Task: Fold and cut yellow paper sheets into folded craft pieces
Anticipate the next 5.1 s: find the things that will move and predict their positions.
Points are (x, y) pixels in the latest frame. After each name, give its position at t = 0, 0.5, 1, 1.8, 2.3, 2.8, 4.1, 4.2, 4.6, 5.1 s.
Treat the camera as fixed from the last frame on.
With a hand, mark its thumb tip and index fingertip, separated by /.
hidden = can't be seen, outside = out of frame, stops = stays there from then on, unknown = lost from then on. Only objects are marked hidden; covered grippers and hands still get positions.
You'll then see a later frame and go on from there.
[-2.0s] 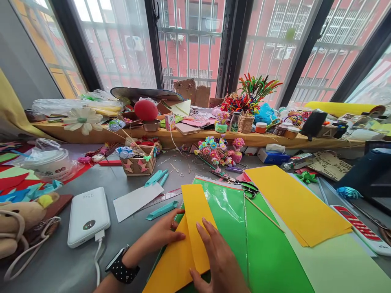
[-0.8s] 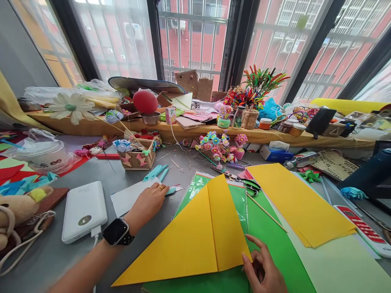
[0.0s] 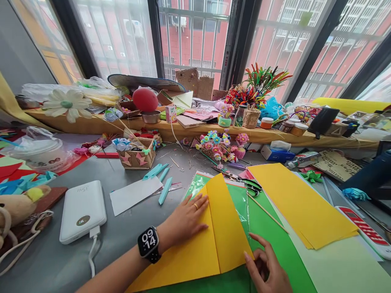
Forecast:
folded yellow paper sheet: (205, 240) (208, 231) (206, 181) (223, 148) (224, 161) (222, 161) (224, 164) (224, 165) (225, 166) (210, 174)
left hand: (207, 226)/(210, 203) (205, 220)/(209, 201) (202, 144)/(204, 145) (216, 141)/(222, 137) (217, 147)/(222, 141) (216, 148)/(221, 144) (221, 154)/(216, 153) (219, 156)/(216, 153) (219, 153)/(219, 148) (206, 150)/(211, 150)
right hand: (247, 252)/(249, 236) (220, 203)/(219, 208) (237, 175)/(234, 169) (241, 137)/(242, 128) (230, 145)/(225, 141) (227, 147)/(222, 143) (227, 145)/(221, 147) (227, 147)/(221, 148) (227, 145)/(223, 147) (222, 155)/(222, 156)

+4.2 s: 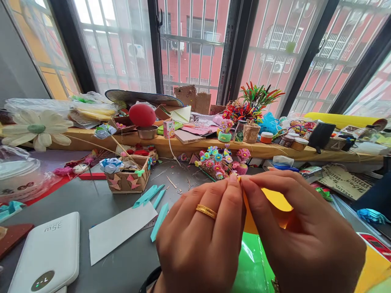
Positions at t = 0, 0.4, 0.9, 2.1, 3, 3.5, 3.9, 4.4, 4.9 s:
folded yellow paper sheet: (252, 215) (251, 214) (229, 223) (239, 225) (230, 244) (236, 244) (237, 241) (237, 241) (233, 238)
left hand: (239, 196)/(236, 192) (238, 191)/(239, 185) (219, 184)/(226, 186) (229, 188)/(236, 181) (222, 193)/(224, 199) (226, 194)/(232, 197) (223, 194)/(227, 198) (223, 193)/(227, 198) (222, 191)/(226, 195)
right hand: (252, 185)/(244, 188) (250, 181)/(244, 183) (242, 192)/(240, 193) (242, 183)/(238, 189) (237, 192)/(233, 203) (241, 190)/(237, 198) (239, 189)/(235, 199) (238, 182)/(235, 195) (239, 190)/(236, 200)

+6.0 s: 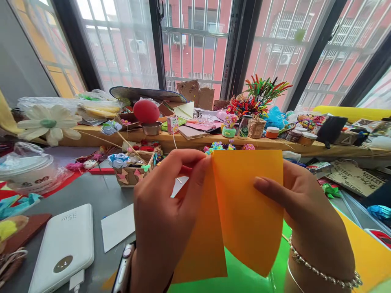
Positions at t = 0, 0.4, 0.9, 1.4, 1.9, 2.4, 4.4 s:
folded yellow paper sheet: (229, 212) (232, 201) (236, 206) (237, 207) (231, 207) (225, 237) (222, 211)
left hand: (205, 164)/(207, 165) (212, 172)/(218, 167) (216, 174)/(226, 170) (214, 174)/(227, 167) (209, 168)/(218, 163) unknown
right hand: (254, 181)/(246, 162) (255, 175)/(252, 167) (265, 174)/(260, 169) (265, 173)/(257, 166) (259, 181)/(255, 169) (226, 192)/(225, 183) (251, 183)/(231, 155)

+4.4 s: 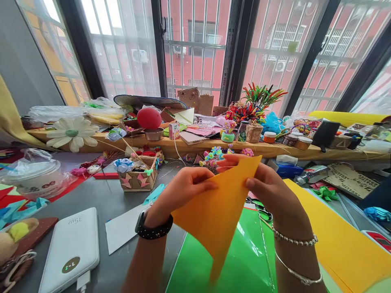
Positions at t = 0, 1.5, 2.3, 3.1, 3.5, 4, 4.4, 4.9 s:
folded yellow paper sheet: (220, 208) (212, 197) (223, 196) (194, 178) (186, 175) (213, 184) (219, 187) (226, 191)
left hand: (219, 183)/(218, 185) (210, 174)/(210, 175) (218, 178)/(219, 179) (159, 160)/(154, 158) (160, 156)/(154, 152) (204, 179)/(210, 173) (196, 188)/(202, 184) (210, 190)/(217, 186)
right hand: (243, 182)/(228, 159) (223, 175)/(222, 174) (230, 185)/(225, 186) (241, 177)/(236, 177) (250, 162)/(247, 162) (227, 179)/(222, 178) (242, 183)/(237, 183) (237, 188)/(231, 185)

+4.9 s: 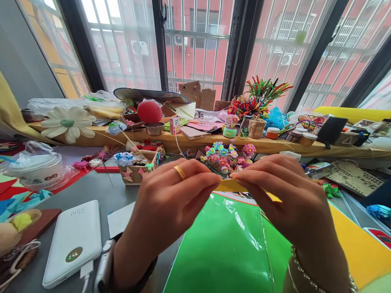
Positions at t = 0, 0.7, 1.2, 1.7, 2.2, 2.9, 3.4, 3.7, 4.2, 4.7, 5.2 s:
folded yellow paper sheet: (229, 186) (224, 188) (221, 190) (212, 176) (221, 185) (211, 174) (196, 170) (203, 184) (209, 187) (210, 185) (212, 185)
left hand: (213, 184)/(220, 180) (213, 184)/(220, 181) (209, 181)/(213, 179) (183, 173)/(194, 169) (187, 174)/(195, 170) (181, 172)/(184, 169) (156, 164)/(159, 161) (188, 175)/(193, 172) (198, 182)/(203, 178) (191, 178)/(199, 174) (197, 181)/(203, 177)
right hand: (242, 183)/(235, 179) (230, 179)/(225, 178) (231, 179)/(223, 178) (244, 167)/(238, 164) (240, 172)/(240, 162) (241, 172)/(232, 170) (253, 158)/(248, 156) (214, 178)/(211, 171) (218, 181)/(212, 182) (225, 180)/(216, 180) (224, 179)/(217, 181)

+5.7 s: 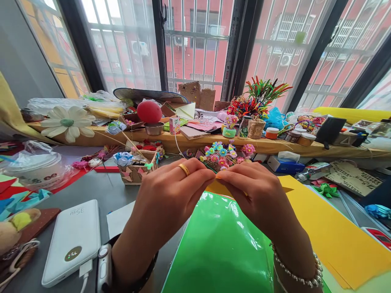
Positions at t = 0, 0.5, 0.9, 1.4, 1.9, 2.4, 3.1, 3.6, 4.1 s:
folded yellow paper sheet: (217, 186) (207, 175) (210, 174) (219, 191) (220, 191) (211, 180) (213, 188) (210, 185) (232, 179)
left hand: (211, 181)/(214, 178) (171, 171)/(180, 168) (182, 172)/(187, 170) (205, 180)/(208, 177) (209, 182)/(212, 178) (173, 166)/(184, 165) (204, 177)/(210, 174) (194, 176)/(199, 175) (177, 162)/(179, 160)
right hand: (223, 180)/(215, 180) (239, 170)/(229, 168) (256, 159)/(251, 156) (221, 178)/(214, 180) (225, 183)/(216, 183) (244, 176)/(239, 176) (216, 175)/(210, 178) (222, 177)/(216, 180) (243, 164)/(237, 165)

